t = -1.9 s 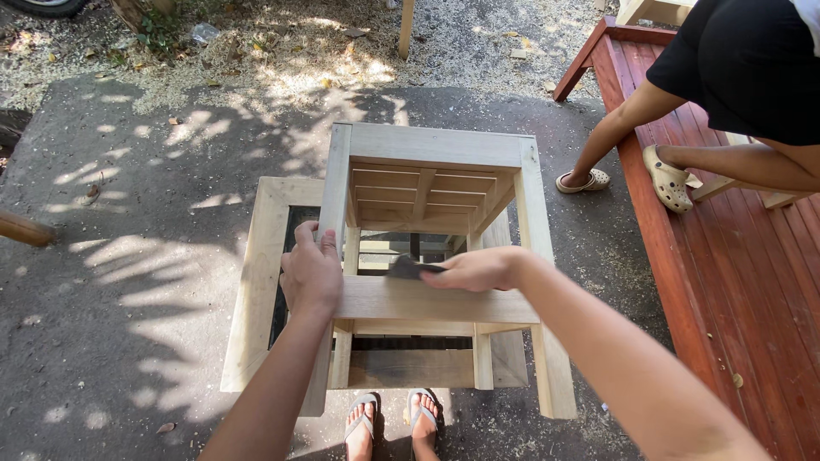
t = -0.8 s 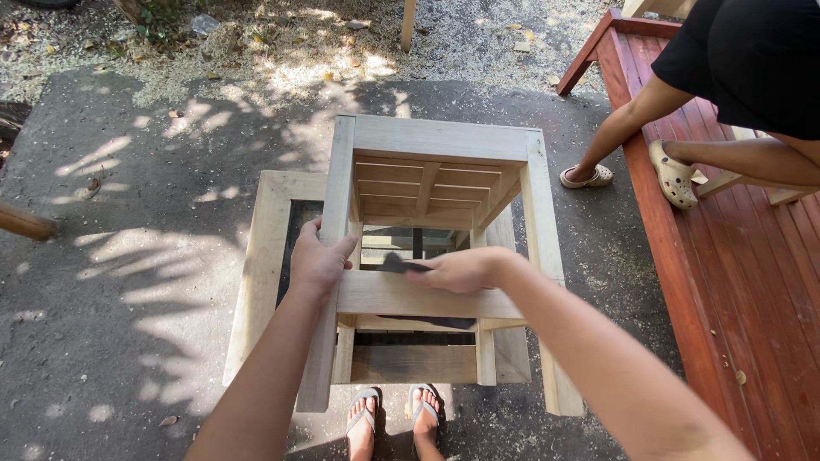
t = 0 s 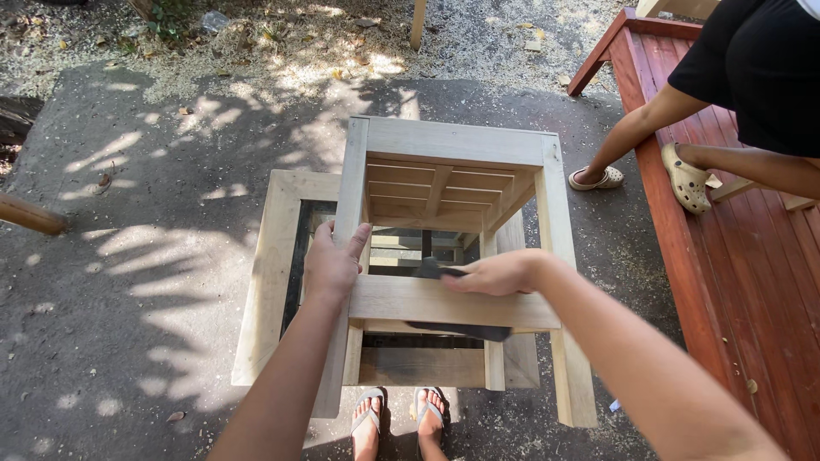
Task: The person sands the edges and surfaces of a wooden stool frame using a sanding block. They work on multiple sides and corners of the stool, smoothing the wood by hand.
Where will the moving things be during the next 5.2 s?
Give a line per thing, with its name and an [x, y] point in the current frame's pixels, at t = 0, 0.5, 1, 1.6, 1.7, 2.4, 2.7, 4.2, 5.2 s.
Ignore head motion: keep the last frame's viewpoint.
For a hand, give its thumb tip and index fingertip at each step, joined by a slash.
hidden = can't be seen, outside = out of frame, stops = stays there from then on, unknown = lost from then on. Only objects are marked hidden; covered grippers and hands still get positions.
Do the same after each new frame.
sandpaper sheet, dark grey with tan back: [455, 284] [470, 284] [465, 287] [484, 287] [422, 283] [430, 281] [408, 264] [373, 210] [383, 218]
left hand: [369, 225]/[341, 227] [366, 223]/[330, 222] [353, 213]/[337, 218] [346, 217]/[333, 210] [343, 216]/[335, 208] [368, 214]/[335, 187] [347, 195]/[346, 178] [350, 198]/[354, 179] [363, 198]/[359, 179]
right hand: [440, 286]/[441, 281] [460, 286]/[456, 290] [431, 329]/[408, 281] [444, 327]/[425, 285] [387, 317]/[372, 278] [384, 298]/[381, 256] [366, 258]/[377, 233] [359, 201]/[369, 193] [373, 204]/[367, 204]

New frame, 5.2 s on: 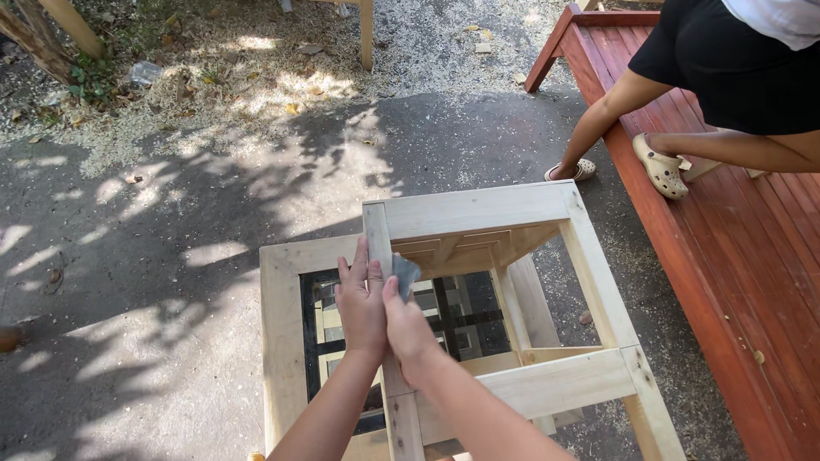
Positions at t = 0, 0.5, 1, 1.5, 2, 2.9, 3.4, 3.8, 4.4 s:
sandpaper sheet, dark grey with tan back: [404, 282] [404, 301] [408, 312] [397, 306] [399, 308] [408, 327] [401, 325] [405, 331] [411, 332]
right hand: [393, 273]/[379, 267] [402, 273]/[364, 278] [401, 271]/[378, 280] [397, 269]/[373, 275] [396, 272]/[375, 276] [405, 345]/[391, 333] [406, 370]/[385, 351] [414, 365]/[397, 343] [418, 367]/[402, 348]

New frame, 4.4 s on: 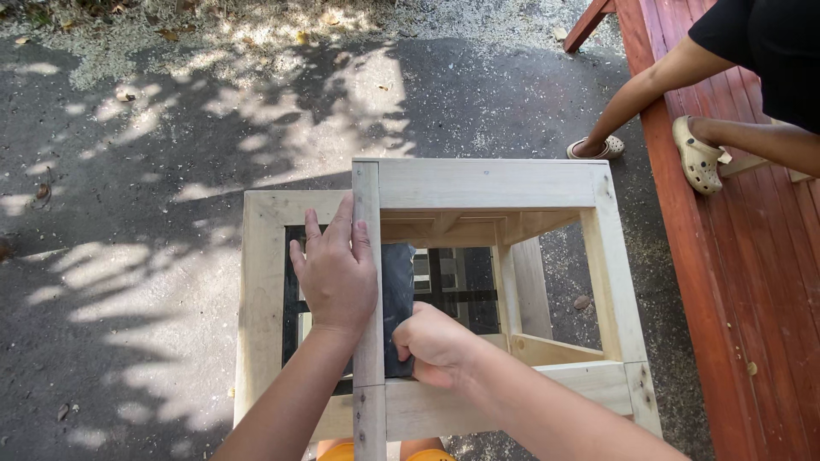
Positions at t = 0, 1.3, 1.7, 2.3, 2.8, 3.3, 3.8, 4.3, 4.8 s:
sandpaper sheet, dark grey with tan back: [397, 307] [406, 311] [398, 313] [406, 315] [399, 314] [409, 288] [388, 280] [390, 260] [394, 255]
left hand: [363, 223]/[347, 195] [365, 228]/[351, 199] [366, 230]/[349, 204] [367, 230]/[351, 203] [368, 230]/[351, 205] [369, 229]/[352, 201] [364, 225]/[359, 203] stops
right hand: [399, 347]/[385, 324] [397, 348]/[380, 327] [395, 350]/[385, 332] [400, 354]/[383, 332] [393, 346]/[381, 328] [408, 327]/[383, 299] [380, 268]/[386, 239] [380, 267]/[385, 235] [386, 261]/[393, 230]

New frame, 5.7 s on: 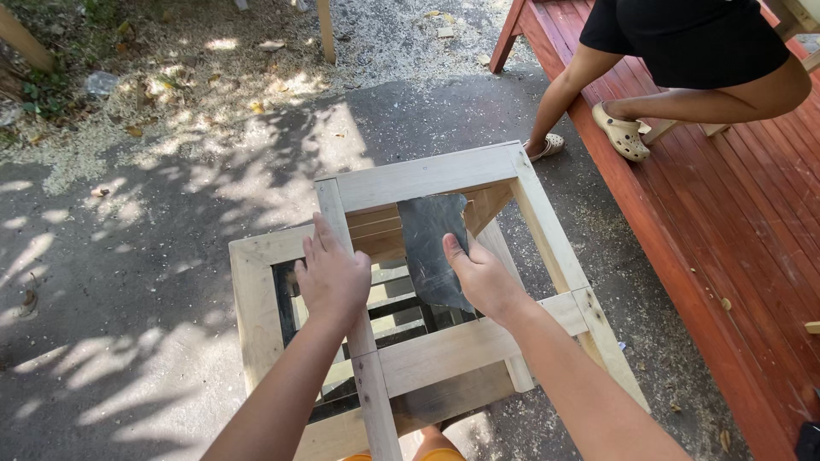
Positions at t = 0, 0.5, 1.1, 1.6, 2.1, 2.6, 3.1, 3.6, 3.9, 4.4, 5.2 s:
sandpaper sheet, dark grey with tan back: [436, 250] [442, 250] [472, 284] [483, 290] [407, 314] [395, 307] [395, 310] [409, 320] [407, 314] [420, 334] [417, 330]
left hand: [357, 255]/[310, 214] [347, 301]/[296, 248] [344, 336]/[307, 310] [349, 347]/[321, 319] [343, 333]/[317, 311] [338, 328]/[320, 310] [332, 328]/[320, 310] [336, 326]/[323, 308] [337, 326]/[326, 309] [341, 327]/[329, 309] [341, 319]/[311, 300]
right hand: [447, 240]/[440, 246] [466, 277]/[454, 233] [474, 310]/[434, 275] [479, 324]/[444, 288] [399, 371]/[379, 329] [363, 351]/[345, 310] [362, 351]/[347, 312] [367, 360]/[355, 317] [375, 358]/[363, 320] [375, 371]/[359, 329] [376, 366]/[360, 327]

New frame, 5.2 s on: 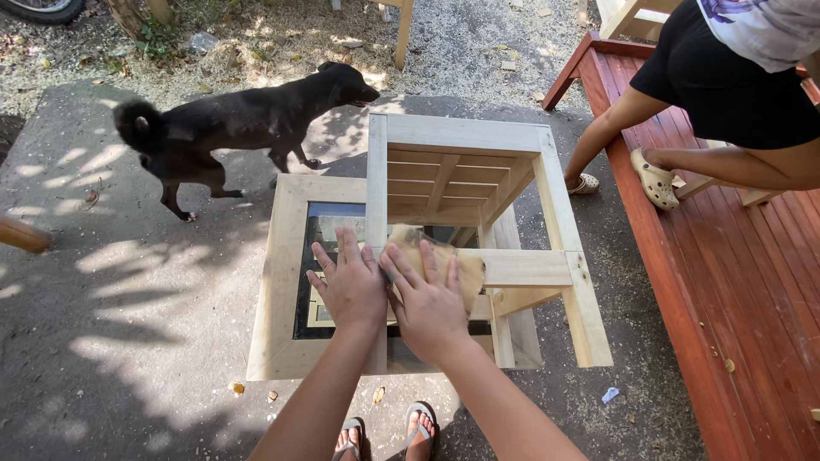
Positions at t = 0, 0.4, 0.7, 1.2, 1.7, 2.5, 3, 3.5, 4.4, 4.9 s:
sandpaper sheet, dark grey with tan back: [434, 269] [438, 276] [430, 258] [437, 273] [430, 255] [420, 235] [421, 234] [437, 259] [442, 282] [438, 263]
right hand: [391, 291]/[385, 253] [393, 296]/[387, 258] [392, 289]/[388, 252] [387, 287]/[385, 250] [387, 272]/[384, 235] [380, 256]/[378, 225] [385, 260]/[384, 224] [399, 285]/[395, 249] [403, 312]/[393, 263] [417, 295]/[386, 249]

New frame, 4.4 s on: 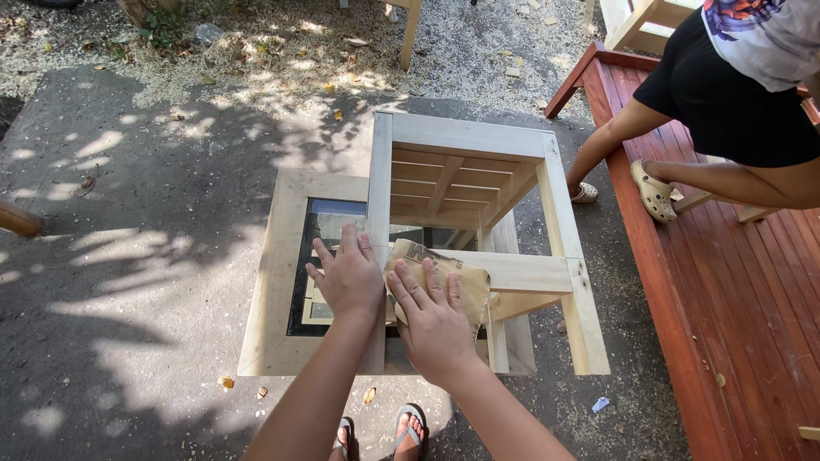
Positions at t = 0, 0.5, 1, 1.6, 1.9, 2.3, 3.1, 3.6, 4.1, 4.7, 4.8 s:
sandpaper sheet, dark grey with tan back: [438, 286] [435, 266] [432, 257] [455, 285] [458, 286] [466, 276] [452, 284] [450, 278] [445, 262] [446, 291] [443, 268]
right hand: [397, 315]/[389, 265] [412, 298]/[383, 250] [415, 286]/[394, 241] [425, 297]/[407, 252] [422, 294]/[408, 253] [435, 293]/[417, 252] [413, 292]/[401, 251] [418, 302]/[408, 255] [400, 290]/[395, 246] [398, 293]/[398, 246] [401, 299]/[397, 249]

